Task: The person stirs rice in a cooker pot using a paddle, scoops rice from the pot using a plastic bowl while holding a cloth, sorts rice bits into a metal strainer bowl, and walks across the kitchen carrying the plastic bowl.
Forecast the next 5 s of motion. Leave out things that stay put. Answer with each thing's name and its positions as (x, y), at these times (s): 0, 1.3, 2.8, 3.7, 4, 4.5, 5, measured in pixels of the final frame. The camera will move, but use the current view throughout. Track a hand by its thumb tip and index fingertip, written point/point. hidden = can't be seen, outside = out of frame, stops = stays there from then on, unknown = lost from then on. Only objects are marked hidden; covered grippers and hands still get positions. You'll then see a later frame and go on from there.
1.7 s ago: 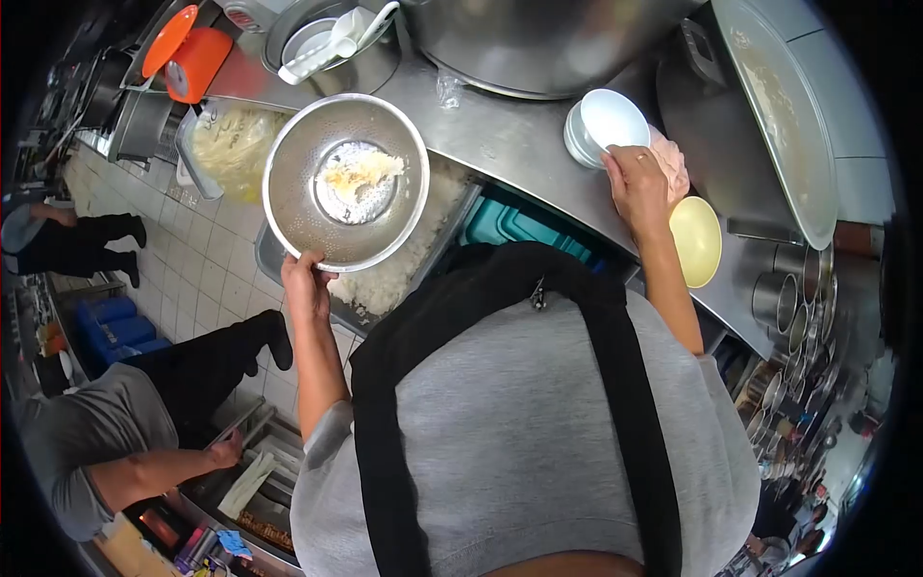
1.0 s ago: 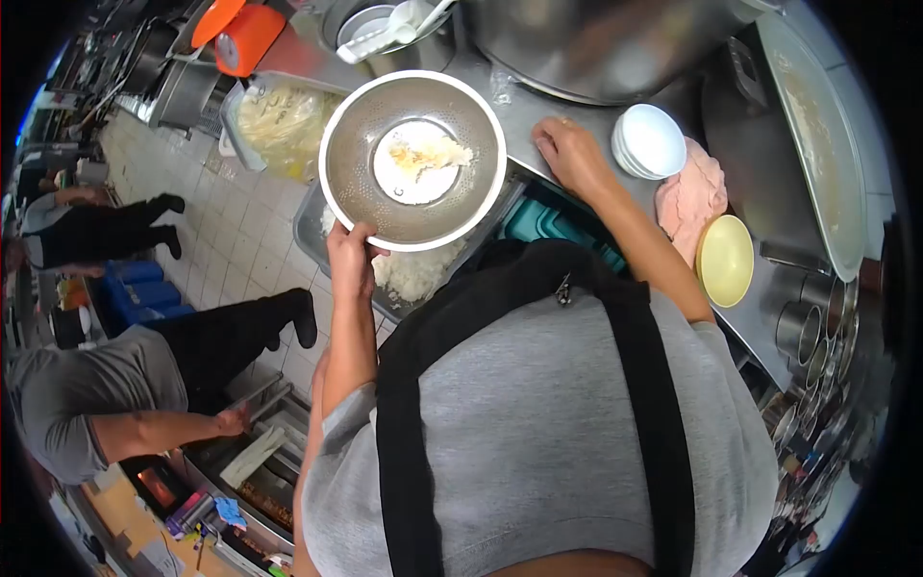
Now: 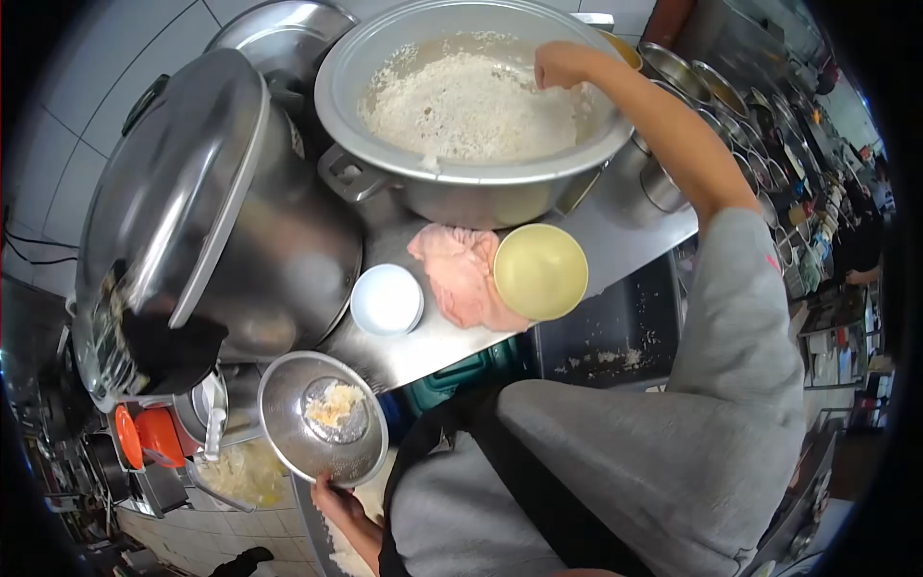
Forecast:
metal strainer bowl: (323, 418) (327, 412) (311, 447) (213, 472) stops
yellow plastic bowl: (541, 271) (541, 271) (541, 271) (501, 306) (544, 264) (540, 272) (540, 272)
left hand: (325, 470)/(322, 464) (332, 470)/(332, 468) (344, 471)/(333, 458) (232, 479)/(238, 473) (250, 476)/(256, 473) (336, 460)/(334, 454) (424, 307)/(407, 283)
right hand: (548, 81)/(544, 79) (556, 117)/(561, 109) (325, 373)/(294, 371) (437, 319)/(438, 307) (562, 265)/(570, 250) (599, 259)/(612, 238) (635, 277)/(628, 266)

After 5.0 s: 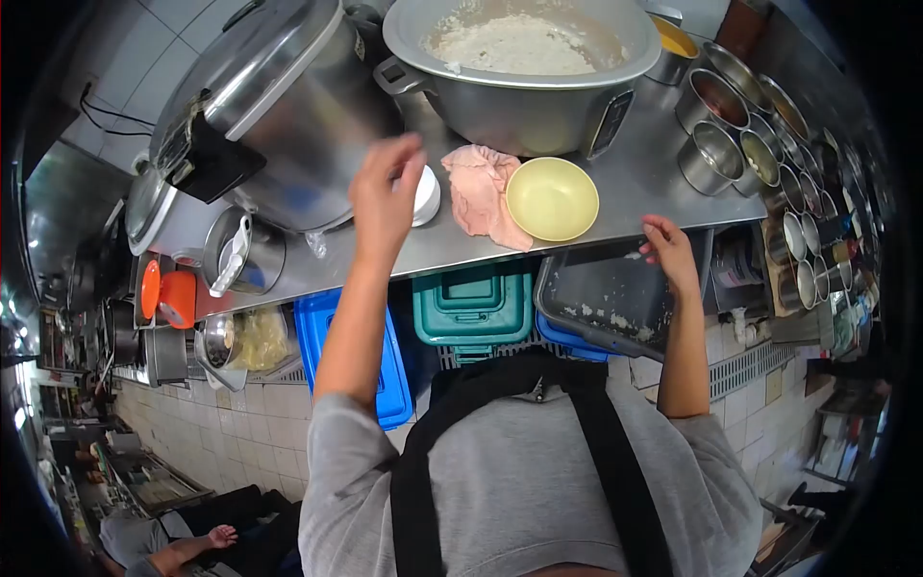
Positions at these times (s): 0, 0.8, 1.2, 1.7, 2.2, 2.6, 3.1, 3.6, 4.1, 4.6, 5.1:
yellow plastic bowl: (552, 199) (552, 199) (552, 199) (552, 199) (552, 199) (552, 197) (553, 199) (554, 201) (578, 220) (642, 257) (709, 352)
left hand: (420, 163)/(412, 143) (453, 76)/(458, 69) (496, 150)/(501, 134) (369, 570)/(402, 552) (501, 224)/(500, 200) unknown
right hand: (647, 227)/(643, 219) (666, 284)/(664, 274) (633, 273)/(633, 258) (592, 263)/(593, 243) (597, 219)/(605, 210) (575, 215)/(586, 201) (578, 215)/(581, 207) (584, 218)/(584, 206) (608, 249)/(604, 238) (655, 289)/(650, 277) (713, 385)/(705, 366)

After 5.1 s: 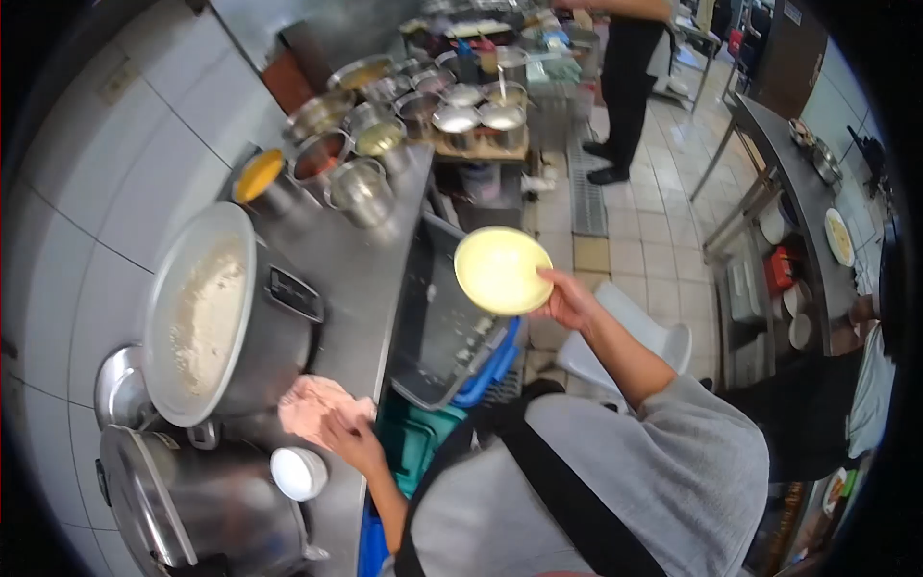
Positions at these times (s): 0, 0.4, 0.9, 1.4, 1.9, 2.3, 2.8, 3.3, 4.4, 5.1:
yellow plastic bowl: (503, 270) (672, 237) (713, 358) (641, 347) (711, 308) (747, 231) (752, 172) (712, 175) outside outside
left hand: (359, 415)/(332, 406) (434, 371)/(423, 358) (506, 359)/(510, 352) (576, 378)/(573, 373) (676, 354)/(671, 349) (736, 241)/(726, 237) (743, 176)/(735, 175) (728, 279)/(711, 283) outside outside
right hand: (539, 267)/(523, 270) (695, 258)/(683, 254) (717, 374)/(710, 372) (656, 353)/(653, 358) (720, 298)/(708, 301) (757, 233)/(747, 231) (760, 185)/(750, 185) (716, 173)/(701, 173) outside outside

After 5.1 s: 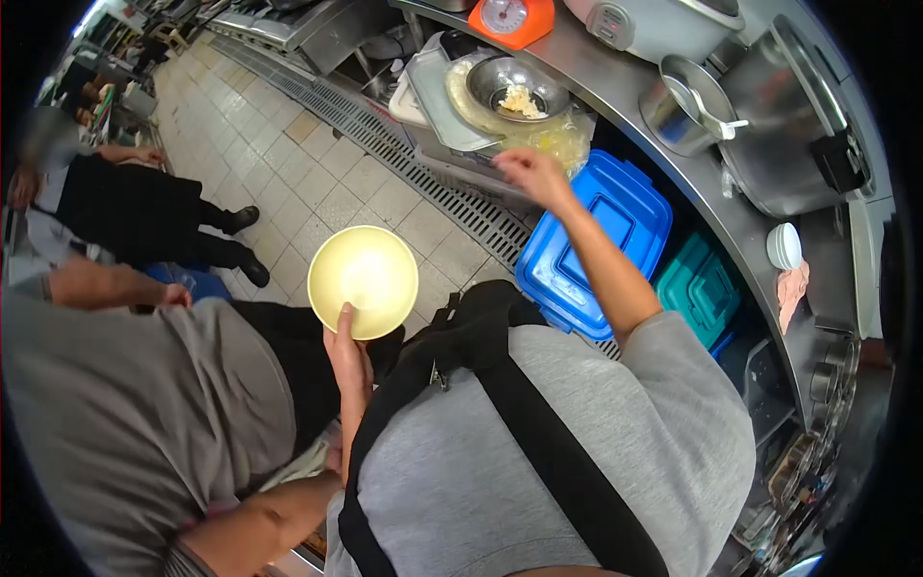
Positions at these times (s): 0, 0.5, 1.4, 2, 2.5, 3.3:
yellow plastic bowl: (363, 283) (309, 174) (301, 126) (209, 124) (188, 95) (147, 79)
small clump of rice: hidden hidden (522, 88) (162, 36) hidden hidden
left hand: (348, 306)/(346, 293) (291, 183)/(296, 188) (280, 132)/(284, 137) (195, 131)/(202, 135) (175, 104)/(182, 106) (139, 85)/(144, 87)
right hand: (501, 167)/(495, 163) (530, 109)/(534, 107) (527, 91)/(528, 87) (168, 30)/(165, 31) (132, 25)/(130, 27) (119, 37)/(119, 37)

